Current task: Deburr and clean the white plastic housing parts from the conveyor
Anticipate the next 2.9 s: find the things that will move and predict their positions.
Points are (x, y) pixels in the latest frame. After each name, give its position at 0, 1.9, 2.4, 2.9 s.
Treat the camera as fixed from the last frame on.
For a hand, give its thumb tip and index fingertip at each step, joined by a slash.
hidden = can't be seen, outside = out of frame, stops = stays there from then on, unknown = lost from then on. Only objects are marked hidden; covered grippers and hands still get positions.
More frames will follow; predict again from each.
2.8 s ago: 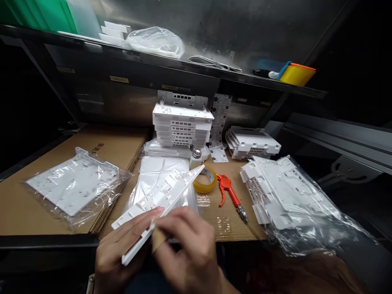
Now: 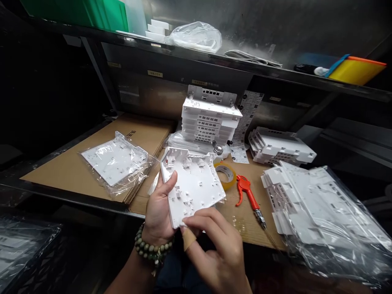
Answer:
white plastic housing panel: (192, 185) hidden hidden (174, 208)
small white sponge: (183, 225) (235, 191) (227, 201) (234, 172)
right hand: (187, 228)/(181, 226) (242, 195)/(240, 190) (237, 203)/(234, 197) (237, 177)/(234, 172)

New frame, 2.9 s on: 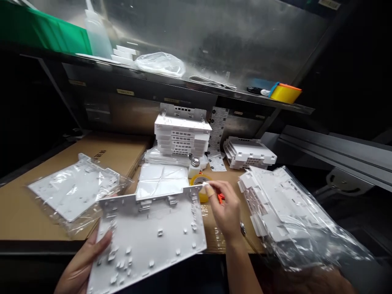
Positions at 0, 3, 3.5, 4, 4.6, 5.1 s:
white plastic housing panel: (150, 235) outside outside (158, 289) (261, 256) (248, 254)
red air blow gun: (222, 198) hidden (217, 230) (233, 207) stops
clear plastic bag: (163, 181) (163, 181) (163, 181) (163, 181) (164, 205) (163, 210)
left hand: (110, 237)/(106, 217) outside unknown

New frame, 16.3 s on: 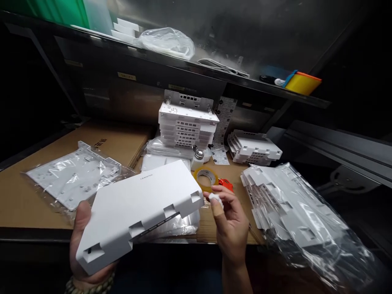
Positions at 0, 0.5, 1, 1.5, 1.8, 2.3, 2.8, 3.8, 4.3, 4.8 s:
white plastic housing panel: (141, 212) (144, 215) (152, 226) (167, 215) (166, 216) (173, 200) (169, 193) hidden hidden (144, 219)
small white sponge: (214, 199) (214, 204) (218, 188) (246, 197) (229, 205) (207, 214) (147, 248) (210, 203) (215, 203) (222, 183)
left hand: (80, 205)/(110, 189) (84, 211)/(105, 195) (122, 241)/(129, 221) (159, 226)/(163, 222) (166, 224)/(170, 222) (141, 194)/(139, 179) (144, 185)/(134, 169) unknown
right hand: (214, 200)/(214, 198) (208, 203)/(211, 201) (223, 189)/(217, 192) (248, 197)/(246, 195) (230, 206)/(227, 204) (208, 217)/(205, 213) (155, 252)/(148, 247) (217, 204)/(212, 201) (220, 209)/(216, 206) (227, 187)/(224, 182)

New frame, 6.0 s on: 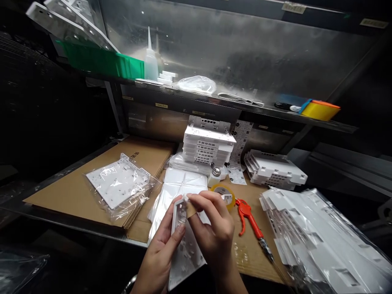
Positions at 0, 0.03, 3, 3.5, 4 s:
white plastic housing panel: (186, 243) (186, 244) hidden (276, 267) (253, 266)
clear plastic bag: (178, 189) (178, 189) (178, 189) (183, 205) (184, 207)
right hand: (196, 205)/(191, 197) (197, 203)/(192, 196) (251, 234)/(237, 219) (326, 291)/(289, 266) (300, 287)/(277, 268)

